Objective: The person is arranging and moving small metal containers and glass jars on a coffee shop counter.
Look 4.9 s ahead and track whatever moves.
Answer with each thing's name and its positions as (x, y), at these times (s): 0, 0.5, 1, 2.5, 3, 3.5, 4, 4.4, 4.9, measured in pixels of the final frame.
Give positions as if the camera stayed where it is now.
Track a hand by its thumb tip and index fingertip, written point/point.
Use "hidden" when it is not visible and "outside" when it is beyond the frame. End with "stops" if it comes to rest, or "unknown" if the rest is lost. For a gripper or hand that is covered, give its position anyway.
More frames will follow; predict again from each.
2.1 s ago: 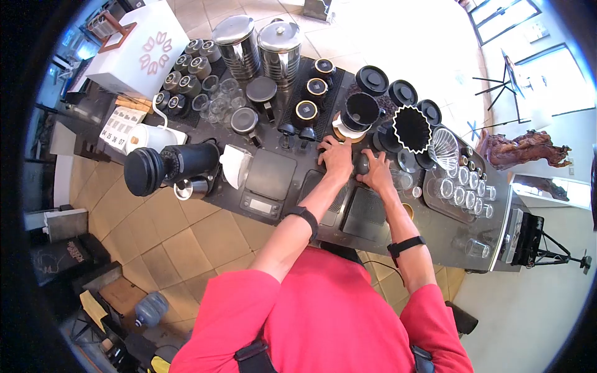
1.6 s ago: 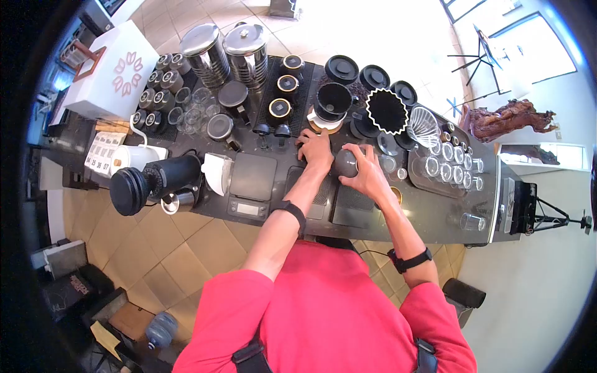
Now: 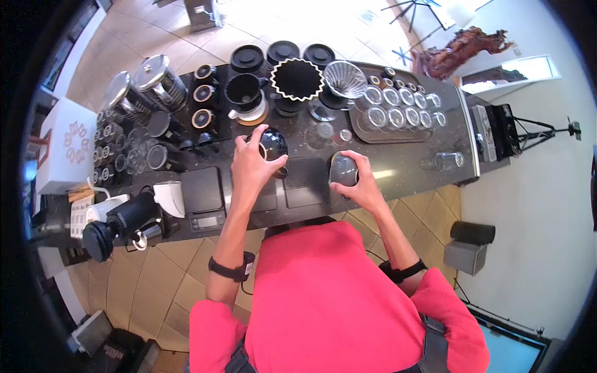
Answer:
gray ceramic cup: (343, 170) (406, 164) (405, 155) (406, 153) (417, 152) stops
glossy black ceramic cup: (272, 145) (361, 165) (410, 158) (403, 153) stops
clear drinking glass: (320, 135) (320, 135) (320, 135) (320, 135) (320, 135) (320, 135) (321, 129) (321, 129) (343, 135)
small shot glass: (343, 137) (343, 137) (343, 137) (343, 137) (343, 137) (343, 137) (339, 135) (374, 137) (416, 167)
left hand: (283, 158)/(264, 124) (371, 181)/(362, 143) (415, 170)/(411, 145) (411, 159)/(399, 138) (409, 155)/(395, 135) (329, 139)/(328, 120) (325, 140)/(328, 119) (327, 142)/(327, 120) (352, 143)/(341, 123)
right hand: (334, 184)/(345, 151) (402, 169)/(418, 150) (412, 162)/(419, 141) (412, 161)/(424, 141) (427, 157)/(433, 136) (353, 140)/(350, 126) (341, 138)/(339, 131) (371, 139)/(374, 126) (414, 167)/(415, 159)

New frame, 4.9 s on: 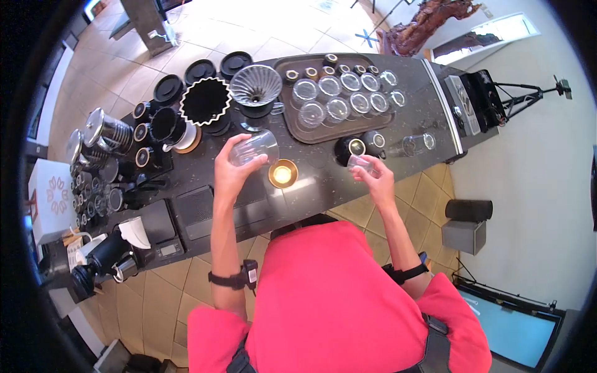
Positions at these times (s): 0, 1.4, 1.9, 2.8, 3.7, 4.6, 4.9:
clear drinking glass: (256, 149) (401, 135) (398, 137) stops
small shot glass: (360, 165) (401, 154) stops
small gold metal bowl: (283, 173) (283, 173) (283, 173) (283, 173) (287, 171) (378, 176) (377, 173)
left hand: (265, 156)/(253, 136) (405, 141)/(405, 125) (400, 144)/(404, 128) (405, 144)/(408, 121) (293, 185)/(287, 155) (384, 186)/(395, 161) (386, 183)/(388, 163)
right hand: (357, 166)/(360, 154) (397, 157)/(402, 148) (396, 159)/(401, 147) (394, 160)/(399, 146) (388, 194)/(390, 186) (386, 177)/(385, 170) (383, 176)/(382, 168)

